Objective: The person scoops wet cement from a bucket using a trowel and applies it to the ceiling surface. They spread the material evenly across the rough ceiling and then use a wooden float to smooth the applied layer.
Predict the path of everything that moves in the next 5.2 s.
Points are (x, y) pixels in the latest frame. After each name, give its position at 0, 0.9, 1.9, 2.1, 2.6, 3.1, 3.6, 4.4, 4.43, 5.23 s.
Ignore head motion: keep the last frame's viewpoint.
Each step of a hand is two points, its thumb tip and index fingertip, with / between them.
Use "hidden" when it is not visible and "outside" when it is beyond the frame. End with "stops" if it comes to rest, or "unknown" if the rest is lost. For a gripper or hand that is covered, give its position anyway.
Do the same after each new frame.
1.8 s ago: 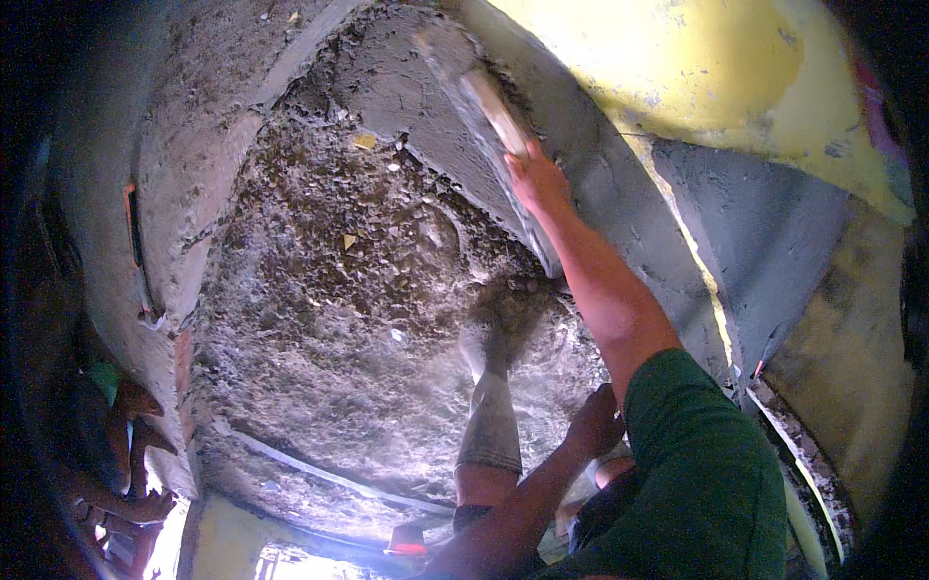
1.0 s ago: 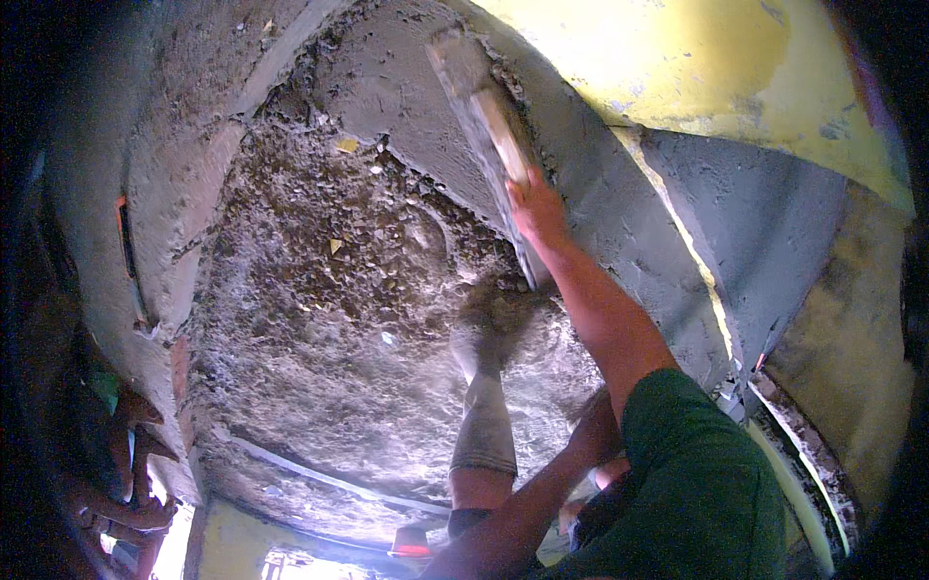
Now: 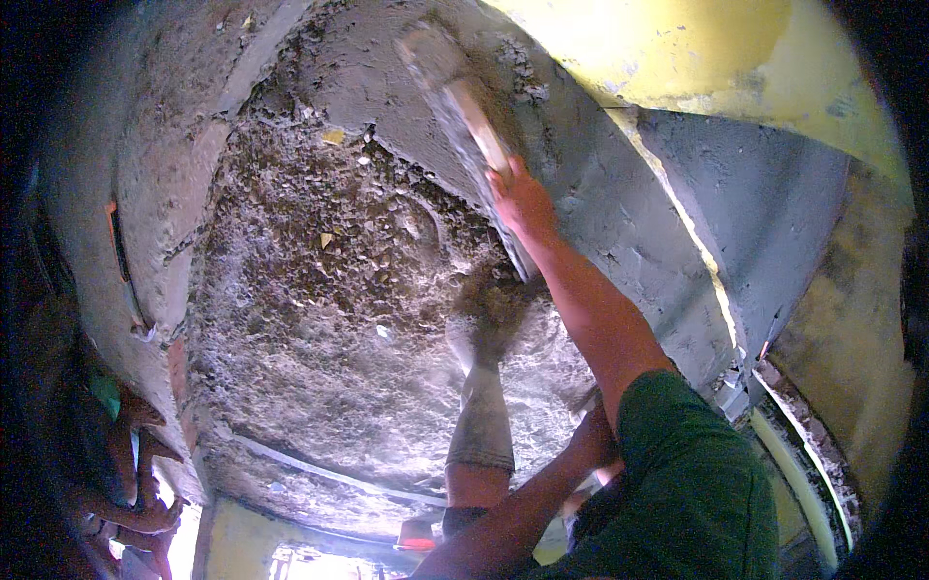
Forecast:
long wooden float with handle: (480, 138) (460, 122) (557, 181) (580, 218) (481, 138) (562, 190) (530, 189) (559, 244) (562, 248) (487, 188)
left hand: (631, 436)/(627, 400) (629, 443)/(627, 413) (626, 436)/(622, 416) (625, 439)/(622, 421) (623, 443)/(622, 429) (625, 427)/(624, 407) (628, 432)/(626, 412) (632, 425)/(631, 404) stops
right hand: (489, 174)/(506, 160) (466, 147)/(486, 137) (559, 209)/(574, 198) (580, 257)/(592, 244) (489, 170)/(502, 158) (563, 219)/(576, 216) (544, 226)/(558, 215) (575, 273)/(585, 256) (578, 276)/(587, 259) (518, 224)/(528, 201)

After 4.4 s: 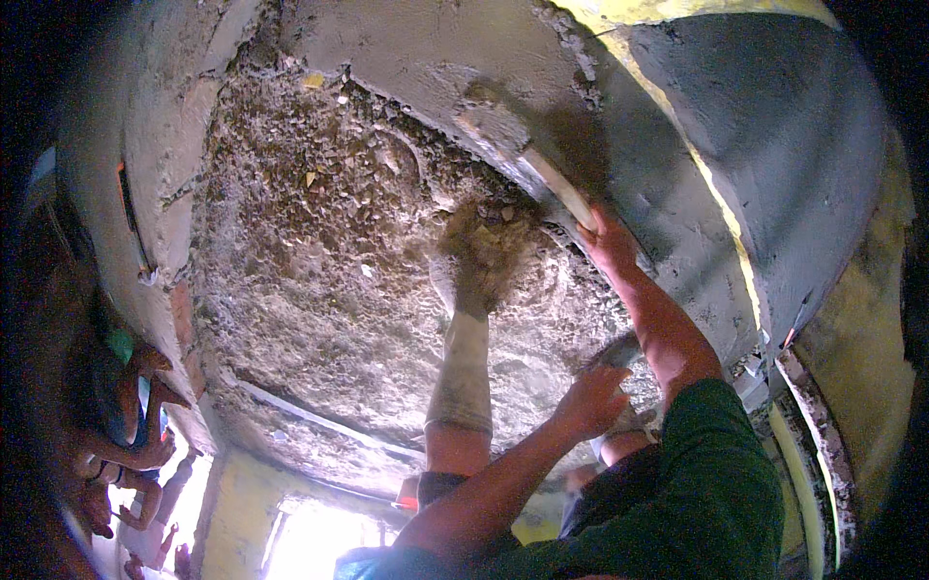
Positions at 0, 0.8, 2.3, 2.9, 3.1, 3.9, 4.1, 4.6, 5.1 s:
long wooden float with handle: (556, 187) (468, 121) (541, 127) (536, 119) (478, 116) (483, 74) (507, 68) (632, 182) (551, 115)
left hand: (624, 395)/(626, 371) (628, 392)/(630, 367) (628, 398)/(630, 375) (628, 389)/(629, 363) (626, 400)/(627, 375) (616, 408)/(617, 388) (619, 401)/(618, 380) (613, 407)/(612, 386) (606, 408)/(606, 386)
right hand: (573, 218)/(584, 201) (501, 157)/(514, 134) (552, 161)/(566, 142) (542, 149)/(559, 129) (494, 147)/(506, 122) (505, 113)/(521, 98) (525, 104)/(538, 90) (635, 215)/(646, 206) (568, 151)/(577, 134)

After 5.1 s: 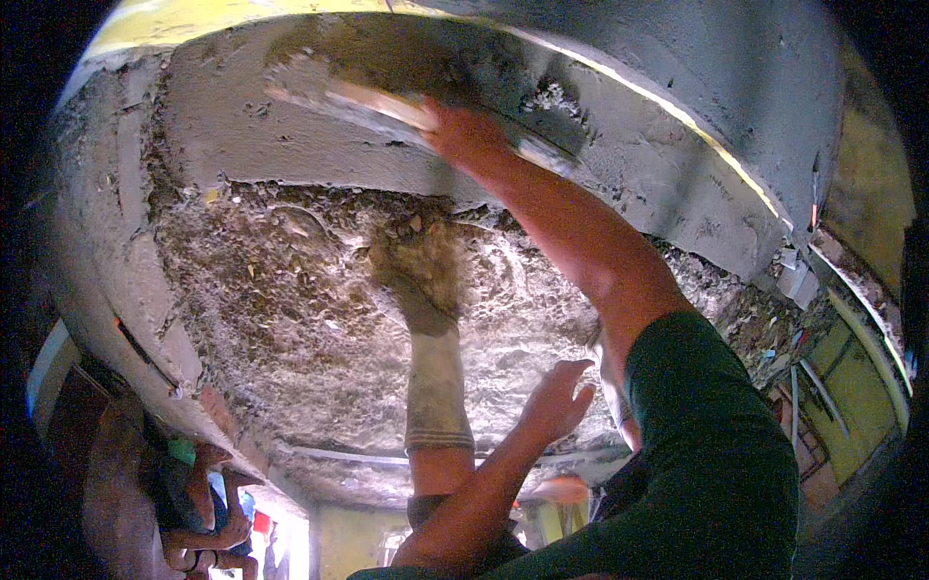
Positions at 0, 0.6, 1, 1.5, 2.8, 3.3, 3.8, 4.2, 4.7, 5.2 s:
long wooden float with handle: (395, 115) (544, 126) (629, 187) (650, 224) (713, 266) (726, 254) (745, 260) (730, 258) (744, 251) (745, 256)
left hand: (589, 390)/(585, 364) (593, 378)/(589, 357) (590, 381)/(583, 361) (581, 373)/(576, 355) (676, 259)/(673, 236) (716, 258)/(714, 237) (733, 260)/(730, 243) (720, 264)/(718, 247) (719, 242)/(712, 225) (724, 247)/(725, 231)
right hand: (429, 138)/(435, 114) (565, 150)/(576, 132) (643, 218)/(648, 206) (673, 265)/(677, 253) (675, 362)/(671, 357) (667, 360)/(664, 358) (689, 351)/(684, 339) (697, 349)/(693, 345) (704, 349)/(700, 341) (693, 357)/(693, 351)

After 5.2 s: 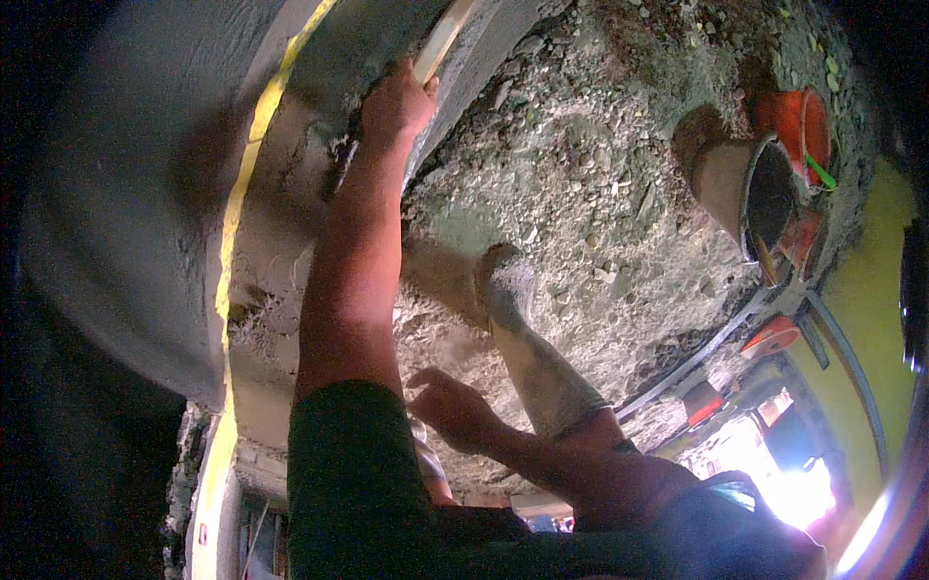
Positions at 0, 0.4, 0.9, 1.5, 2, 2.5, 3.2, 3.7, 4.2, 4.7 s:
long wooden float with handle: (440, 51) (376, 134) (359, 138) (352, 157) (338, 112) (335, 97) (342, 40) (362, 25) (332, 61) (429, 40)
left hand: (431, 86)/(405, 76) (377, 165)/(350, 157) (361, 167)/(339, 166) (358, 186)/(336, 182) (345, 128)/(322, 123) (339, 124)/(317, 122) (337, 77)/(311, 76) (347, 68)/(321, 63) (314, 108)/(290, 106) (396, 81)/(371, 79)
right hand: (417, 416)/(414, 407) (413, 410)/(412, 399) (411, 413)/(412, 404) (401, 427)/(401, 412) (406, 427)/(409, 410) (407, 419)/(409, 408) (411, 410)/(411, 399) (412, 399)/(412, 386) (413, 392)/(410, 375) (406, 409)/(403, 387)

